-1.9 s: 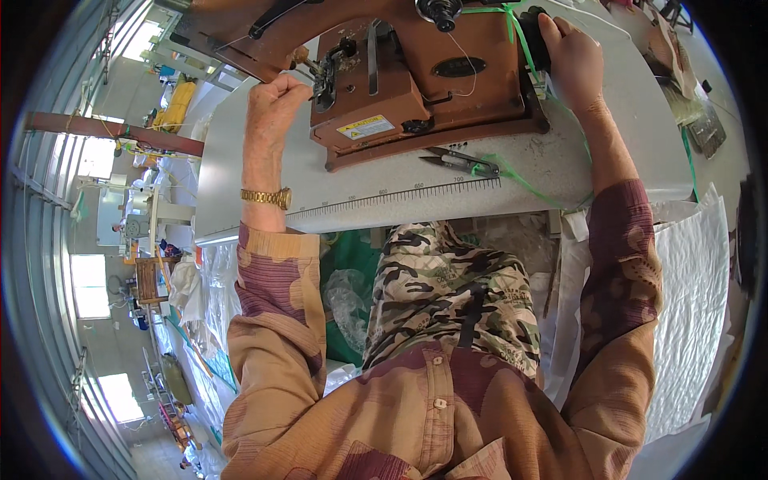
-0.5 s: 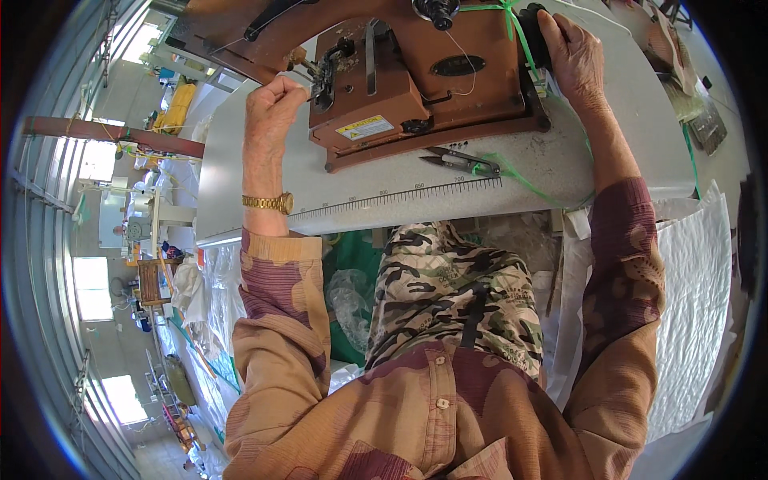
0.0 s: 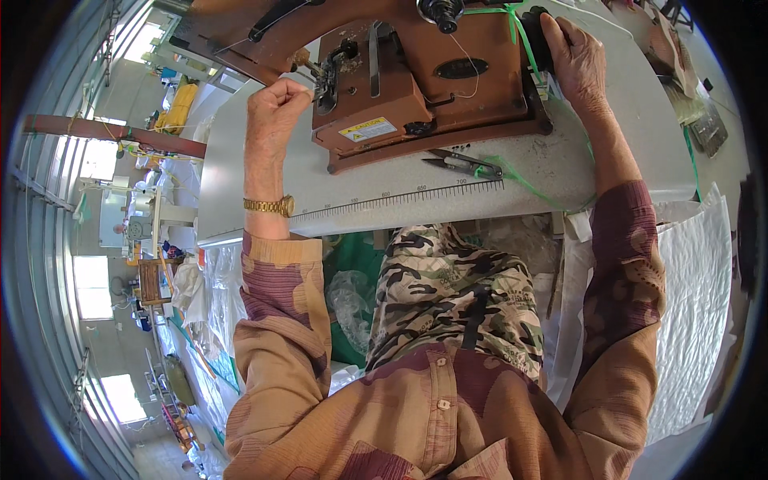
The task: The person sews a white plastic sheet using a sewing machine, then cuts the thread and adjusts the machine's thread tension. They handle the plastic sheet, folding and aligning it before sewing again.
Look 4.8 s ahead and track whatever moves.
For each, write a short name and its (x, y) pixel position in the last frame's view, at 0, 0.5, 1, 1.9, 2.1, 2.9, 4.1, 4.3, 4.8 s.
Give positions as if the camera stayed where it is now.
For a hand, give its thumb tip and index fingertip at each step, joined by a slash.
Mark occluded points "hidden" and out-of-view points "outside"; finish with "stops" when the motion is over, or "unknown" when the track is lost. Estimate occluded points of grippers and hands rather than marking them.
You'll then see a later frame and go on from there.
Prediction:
white sewing thread: (311, 100) (310, 85) (312, 86) (283, 67) (283, 68) (282, 65) (265, 73) (205, 101) (242, 164)
black sewing machine handwheel: (538, 37) (538, 39) (543, 43) (547, 47) (546, 48) (545, 48) (545, 47) (544, 50) (566, 65)
left hand: (309, 94)/(309, 98) (312, 93)/(313, 96) (316, 94)/(317, 97) (312, 95)/(307, 106) (313, 94)/(307, 103) (312, 93)/(298, 106) (302, 105)/(300, 117) (283, 191)/(289, 194) (291, 409)/(295, 403)
right hand: (543, 17)/(553, 25) (542, 16)/(553, 31) (548, 19)/(560, 37) (552, 19)/(570, 43) (553, 19)/(570, 42) (554, 19)/(571, 43) (554, 20)/(571, 42) (556, 20)/(573, 45) (579, 30)/(579, 36)

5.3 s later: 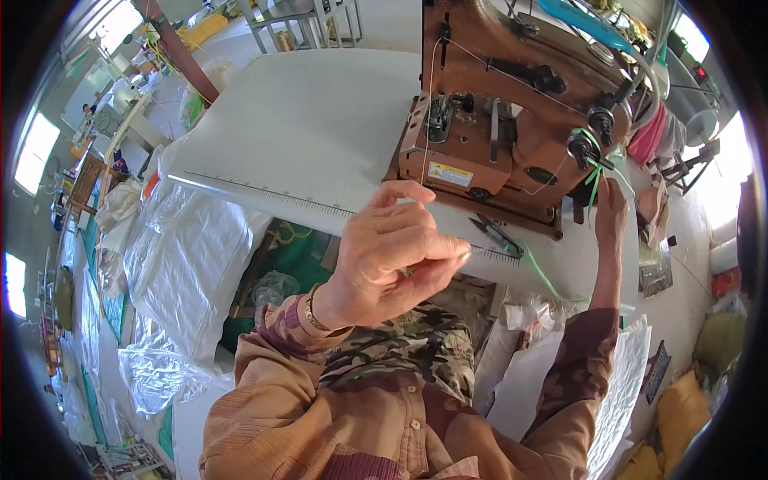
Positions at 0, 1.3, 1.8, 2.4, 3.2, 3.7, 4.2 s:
white sewing thread: (427, 132) (421, 136) (426, 108) (428, 107) (429, 106) (427, 111) (422, 111)
left hand: (456, 254)/(460, 258) (420, 180)/(423, 189) (420, 127)/(423, 127) (416, 122)/(423, 117) (417, 121)/(424, 116) (416, 119)/(418, 118) (416, 116)/(416, 113)
right hand: (609, 182)/(607, 187) (604, 233)/(606, 234) (609, 246)/(608, 242) (606, 246)/(604, 244) stops

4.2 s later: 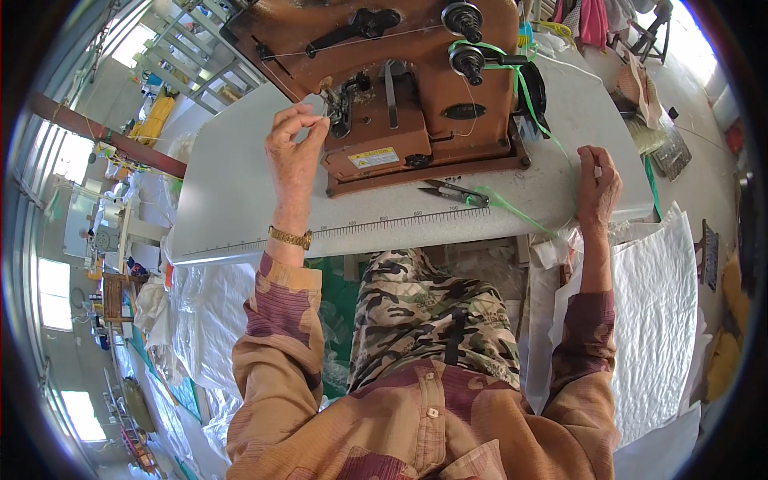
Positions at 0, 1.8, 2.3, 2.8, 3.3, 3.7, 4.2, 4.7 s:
white sewing thread: (326, 113) (341, 108) (351, 105) (356, 101) (353, 141) (358, 136) (364, 143) (352, 139)
left hand: (323, 120)/(321, 118) (333, 114)/(336, 113) (341, 110)/(346, 110) (346, 110)/(349, 109) (303, 173)/(307, 166) (312, 219)/(314, 211) (314, 224)/(316, 216) (315, 225)/(317, 218)
right hand: (588, 151)/(586, 151) (568, 185)/(572, 177) (365, 113)/(362, 101) (358, 103)/(365, 102) (376, 219)/(379, 212) (402, 182)/(412, 177) (412, 107)/(419, 96) (363, 147)/(354, 136)

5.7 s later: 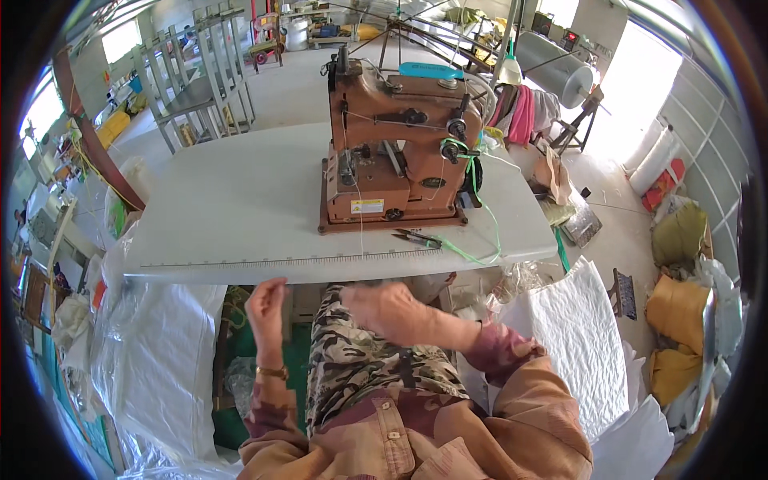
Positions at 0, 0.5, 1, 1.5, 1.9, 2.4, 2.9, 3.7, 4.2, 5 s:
left hand: (280, 285)/(283, 281) (223, 356)/(220, 350) (193, 358)/(191, 355) (191, 361)/(182, 359) (202, 358)/(197, 356) (195, 354)/(193, 356) (203, 353)/(188, 349) (203, 354)/(187, 350) (207, 353)/(195, 352) (329, 464)/(322, 456)
right hand: (361, 318)/(353, 307) (285, 285)/(270, 261) (291, 289)/(274, 254) (296, 283)/(273, 248) (293, 284)/(274, 247) (291, 282)/(272, 246) (297, 276)/(275, 243) (296, 275)/(276, 238) (305, 277)/(278, 245) (292, 272)/(274, 242)

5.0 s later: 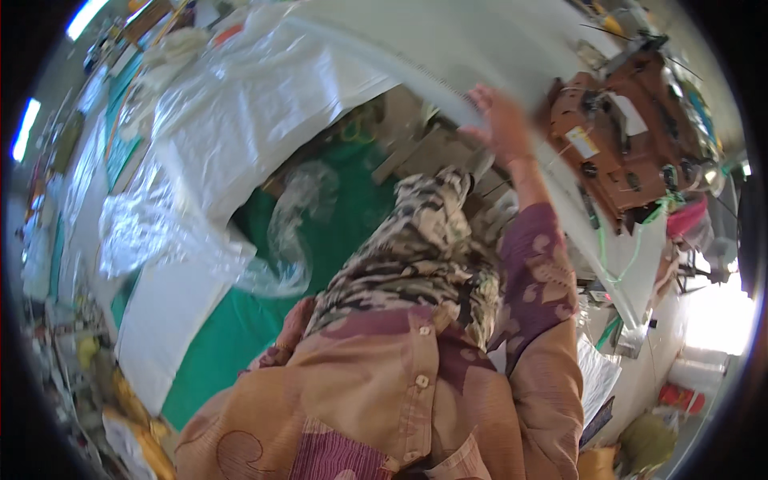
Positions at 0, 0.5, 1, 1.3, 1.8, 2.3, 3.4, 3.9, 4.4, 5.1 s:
long clear plastic film: (228, 262) (228, 262) (228, 262) (228, 262) (228, 262) (228, 262) (271, 254) (235, 277) (153, 145) (217, 226)
left hand: (315, 312)/(315, 300) (317, 318)/(309, 303) (331, 326)/(323, 312) (334, 326)/(326, 312) (306, 304)/(298, 302) (317, 295)/(307, 290) (313, 296)/(298, 292) (216, 317)/(215, 319) (120, 109)/(108, 115) (226, 258)/(223, 251)
right hand: (464, 128)/(472, 91) (473, 128)/(472, 87) (494, 132)/(488, 90) (501, 130)/(494, 90) (511, 135)/(505, 92) (462, 85)/(455, 43) (452, 56)/(457, 20) (421, 85)/(414, 40) (412, 85)/(402, 47) (401, 69)/(391, 36)

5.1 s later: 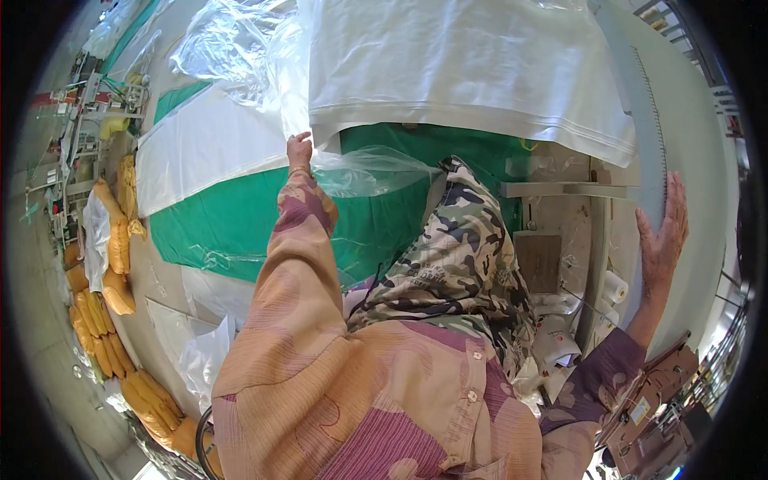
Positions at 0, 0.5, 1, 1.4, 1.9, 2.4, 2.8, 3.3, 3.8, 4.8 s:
long clear plastic film: (312, 150) (312, 150) (312, 150) (312, 150) (386, 154) (355, 188) (356, 201) (347, 195) (355, 198) (355, 198)
white woven plastic sack: hidden hidden hidden hidden hidden (446, 458) (446, 458) (446, 458) (446, 458) (417, 463)
left hand: (308, 142)/(309, 132) (356, 196)/(360, 186) (397, 186)/(398, 184) (413, 180)/(416, 168) (401, 188)/(401, 179) (351, 220)/(351, 208) (327, 174)/(328, 164) (304, 141)/(303, 138) (303, 129)/(303, 122) (318, 130)/(311, 120)
right hand: (644, 207)/(672, 173) (650, 223)/(679, 185) (653, 233)/(690, 197) (663, 255)/(704, 227) (667, 268)/(704, 250) (628, 221)/(668, 180) (623, 179)/(646, 156) (463, 419)/(477, 422) (487, 423)/(508, 426) outside

